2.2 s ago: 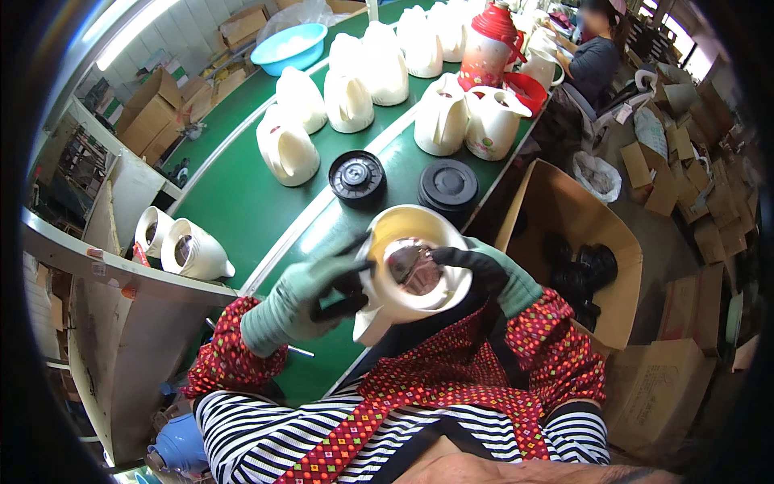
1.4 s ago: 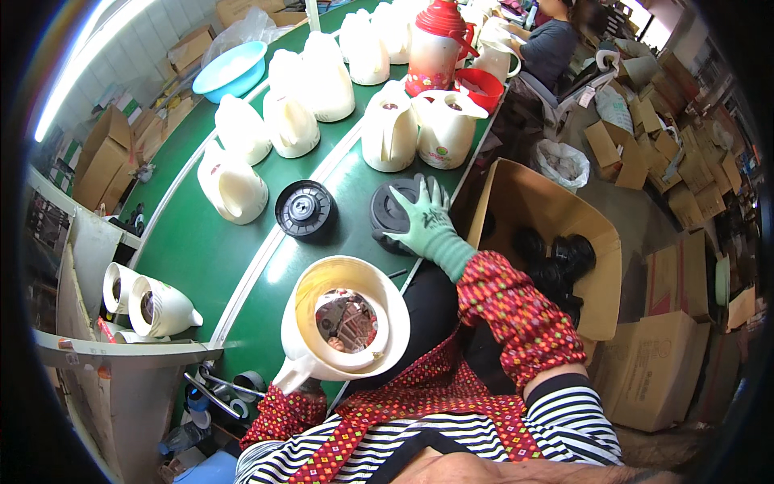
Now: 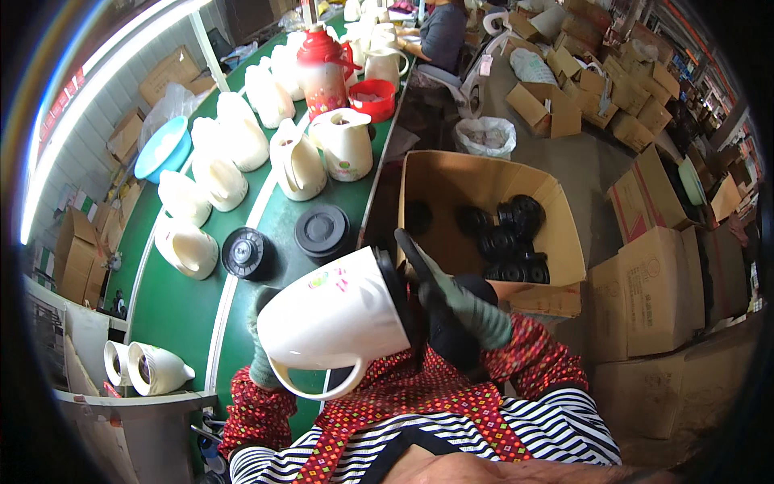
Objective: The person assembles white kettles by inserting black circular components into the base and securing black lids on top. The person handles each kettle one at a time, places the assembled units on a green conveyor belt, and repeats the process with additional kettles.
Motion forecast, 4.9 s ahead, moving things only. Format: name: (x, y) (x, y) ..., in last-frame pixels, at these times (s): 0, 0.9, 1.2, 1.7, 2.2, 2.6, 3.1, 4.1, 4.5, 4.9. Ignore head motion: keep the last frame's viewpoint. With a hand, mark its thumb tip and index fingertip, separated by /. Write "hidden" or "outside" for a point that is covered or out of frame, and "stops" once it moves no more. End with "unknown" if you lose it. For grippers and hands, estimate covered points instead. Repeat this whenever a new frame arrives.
white kettle: (334, 317) (336, 309) (350, 308) (371, 320) (368, 344) (339, 370) (354, 342) (361, 360) (369, 388) (373, 396)
black round kettle base: (400, 294) (389, 296) (418, 286) (403, 274) (408, 311) (410, 395) (429, 335) (437, 341) (441, 381) (452, 387)
left hand: (293, 308)/(294, 294) (333, 312)/(339, 297) (330, 312)/(338, 293) (376, 332)/(383, 298) (397, 328)/(382, 272) (367, 336)/(378, 307) (312, 330)/(308, 315) (306, 348)/(295, 334) (324, 406)/(322, 368) (314, 409)/(335, 399)
right hand: (415, 298)/(393, 249) (396, 342)/(378, 257) (410, 317)/(401, 245) (389, 238)/(358, 245) (371, 318)/(373, 253) (408, 421)/(373, 352) (407, 334)/(410, 273) (417, 318)/(402, 296) (420, 359)/(416, 326) (433, 382)/(433, 341)

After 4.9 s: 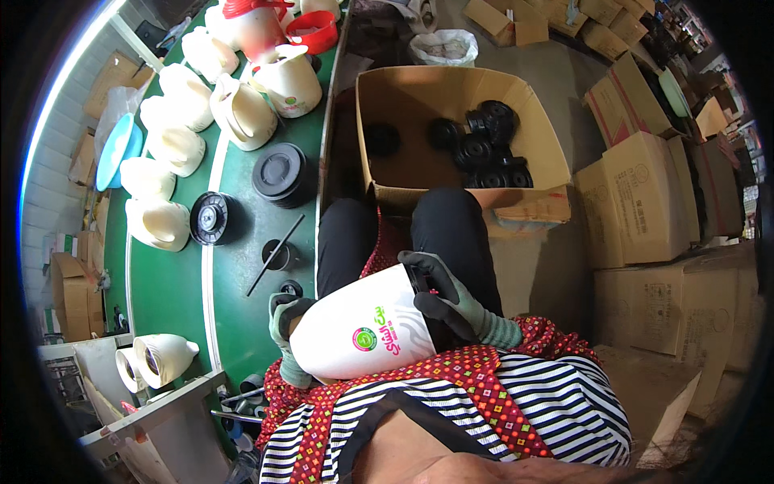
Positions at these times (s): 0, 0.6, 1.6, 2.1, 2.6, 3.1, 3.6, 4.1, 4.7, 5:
white kettle: (360, 327) (344, 284) (335, 269) (347, 253) (327, 275) (323, 259) (335, 250) (309, 299) (332, 252) (350, 273)
black round kettle base: (428, 302) (398, 246) (401, 233) (411, 212) (381, 236) (393, 225) (414, 222) (371, 275) (410, 227) hidden
left hand: (310, 354)/(327, 338) (309, 289)/(323, 269) (335, 273)/(335, 246) (292, 266)/(282, 248) (334, 271)/(336, 250) (279, 268)/(277, 248) (273, 246)/(257, 231) (297, 262)/(332, 217) (269, 236)/(268, 233) (306, 245)/(288, 205)
right hand: (413, 301)/(406, 256) (392, 251)/(388, 203) (403, 277)/(381, 194) (408, 190)/(380, 165) (377, 277)/(367, 195) (401, 238)/(373, 190) (393, 218)/(375, 181) (403, 335)/(338, 290) (396, 219)/(389, 184) (372, 306)/(336, 230)

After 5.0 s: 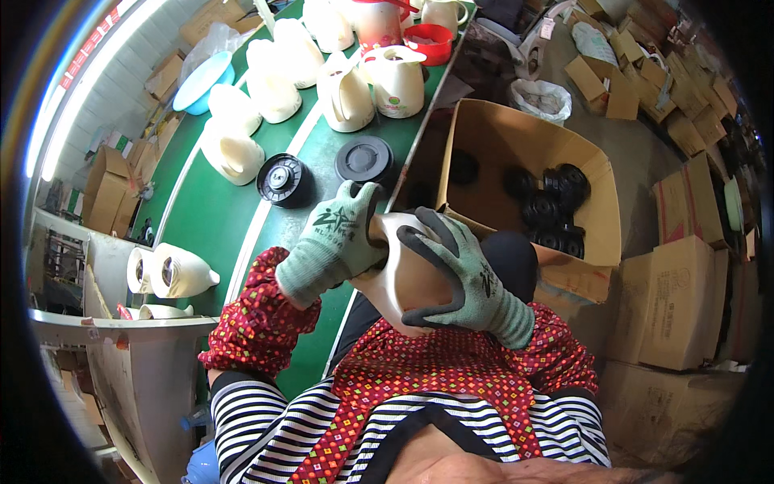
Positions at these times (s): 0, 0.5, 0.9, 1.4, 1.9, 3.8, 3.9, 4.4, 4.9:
white kettle: (409, 276) (422, 272) (432, 267) (443, 266) (445, 266) (450, 262) (451, 259) (447, 291) (450, 280)
metal T-handle socket wrench: (335, 236) (335, 236) (335, 236) (335, 236) (335, 236) (335, 236) (335, 236) (335, 235) (354, 232)
left hand: (375, 236)/(373, 193) (399, 315)/(424, 259) (421, 323)/(440, 269) (439, 316)/(425, 217) (436, 318)/(415, 218) (425, 311)/(452, 267) (425, 313)/(454, 278) (321, 256)/(310, 211) (323, 252)/(330, 229)
right hand: (417, 314)/(414, 233) (441, 331)/(431, 252) (431, 332)/(434, 275) (445, 274)/(460, 210) (481, 230)/(474, 196) (471, 205)/(453, 209) (473, 202)/(456, 209) (484, 238)/(477, 238) (473, 240)/(466, 231)

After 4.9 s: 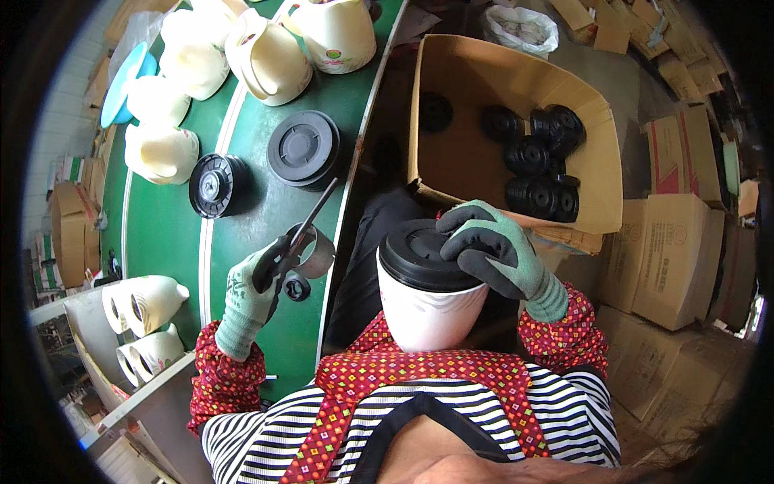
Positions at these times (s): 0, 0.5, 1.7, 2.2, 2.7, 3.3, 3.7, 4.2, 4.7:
white kettle: (431, 305) (427, 315) (428, 312) (470, 306) (472, 298) (428, 320) (408, 327) (426, 311) (404, 328)
black round kettle base: (429, 253) (434, 256) (436, 235) (538, 278) (563, 287) (519, 309) (506, 327) (527, 288) (511, 289)
metal T-handle socket wrench: (307, 246) (274, 253) stops
left hand: (279, 273)/(280, 244) (259, 272)/(236, 238) (400, 286)/(382, 211) (405, 320)/(410, 258) (433, 291)/(425, 246) (413, 305)/(403, 262) (403, 306)/(395, 265) (362, 285)/(345, 254) (339, 293)/(336, 255)
right hand: (456, 270)/(446, 251) (542, 210)/(508, 181) (458, 287)/(434, 215) (511, 335)/(536, 270) (545, 336)/(565, 274) (522, 353)/(543, 262) (476, 392)/(510, 301) (516, 285)/(495, 240) (491, 319)/(490, 245)

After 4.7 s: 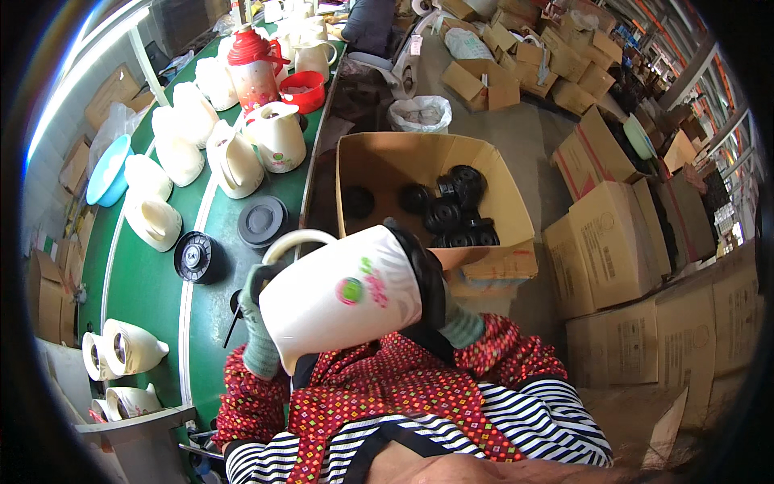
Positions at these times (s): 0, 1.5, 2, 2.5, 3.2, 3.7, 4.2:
white kettle: (341, 294) (302, 293) (316, 285) (307, 290) (326, 282) (312, 278) (364, 263)
left hand: (295, 287)/(291, 263) (285, 318)/(276, 253) (334, 334)/(329, 295) (326, 330)/(316, 295) (344, 319)/(310, 254) (352, 324)/(288, 252) (345, 343)/(307, 292)
right hand: (402, 278)/(388, 235) (361, 305)/(329, 259) (371, 309)/(332, 289) (363, 317)/(325, 289) (337, 286)/(349, 258) (362, 223)/(357, 234) (413, 231)/(414, 219)

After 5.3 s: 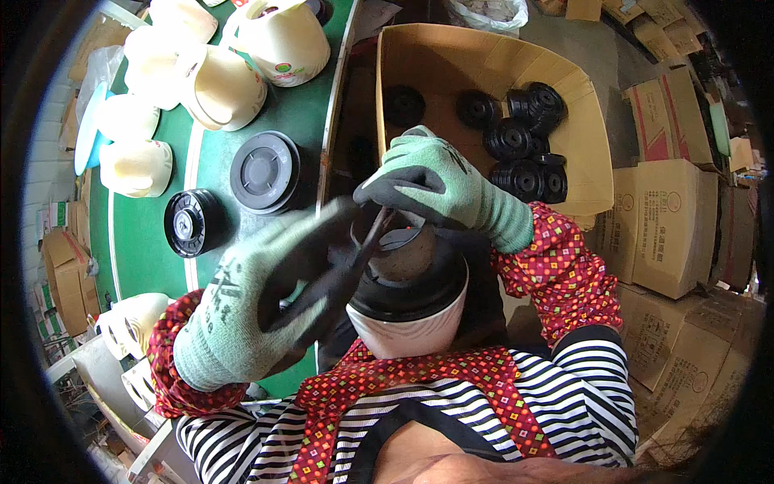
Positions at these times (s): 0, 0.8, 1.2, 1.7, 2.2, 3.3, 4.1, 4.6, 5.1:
white kettle: (406, 329) (406, 329) (406, 329) (406, 329) (406, 329) (406, 329) (399, 326) (409, 229) (267, 282)
metal T-handle socket wrench: (392, 242) (389, 243) (404, 253) (417, 242) hidden (393, 229) (264, 266) (244, 282) (244, 282)
left hand: (340, 288)/(351, 223) (490, 325)/(496, 220) (353, 235)/(365, 196) (380, 285)/(395, 238) (499, 277)/(508, 214) (330, 220)/(335, 178) (241, 292)/(256, 304) (296, 342)/(260, 303) (279, 365)/(268, 346)
right hand: (379, 210)/(366, 196) (383, 214)/(357, 201) (433, 269)/(415, 206) (424, 218)/(405, 206) (333, 238)/(319, 242) (415, 256)/(424, 210) (422, 303)/(404, 253) (438, 173)/(409, 174) (316, 192)/(290, 196)

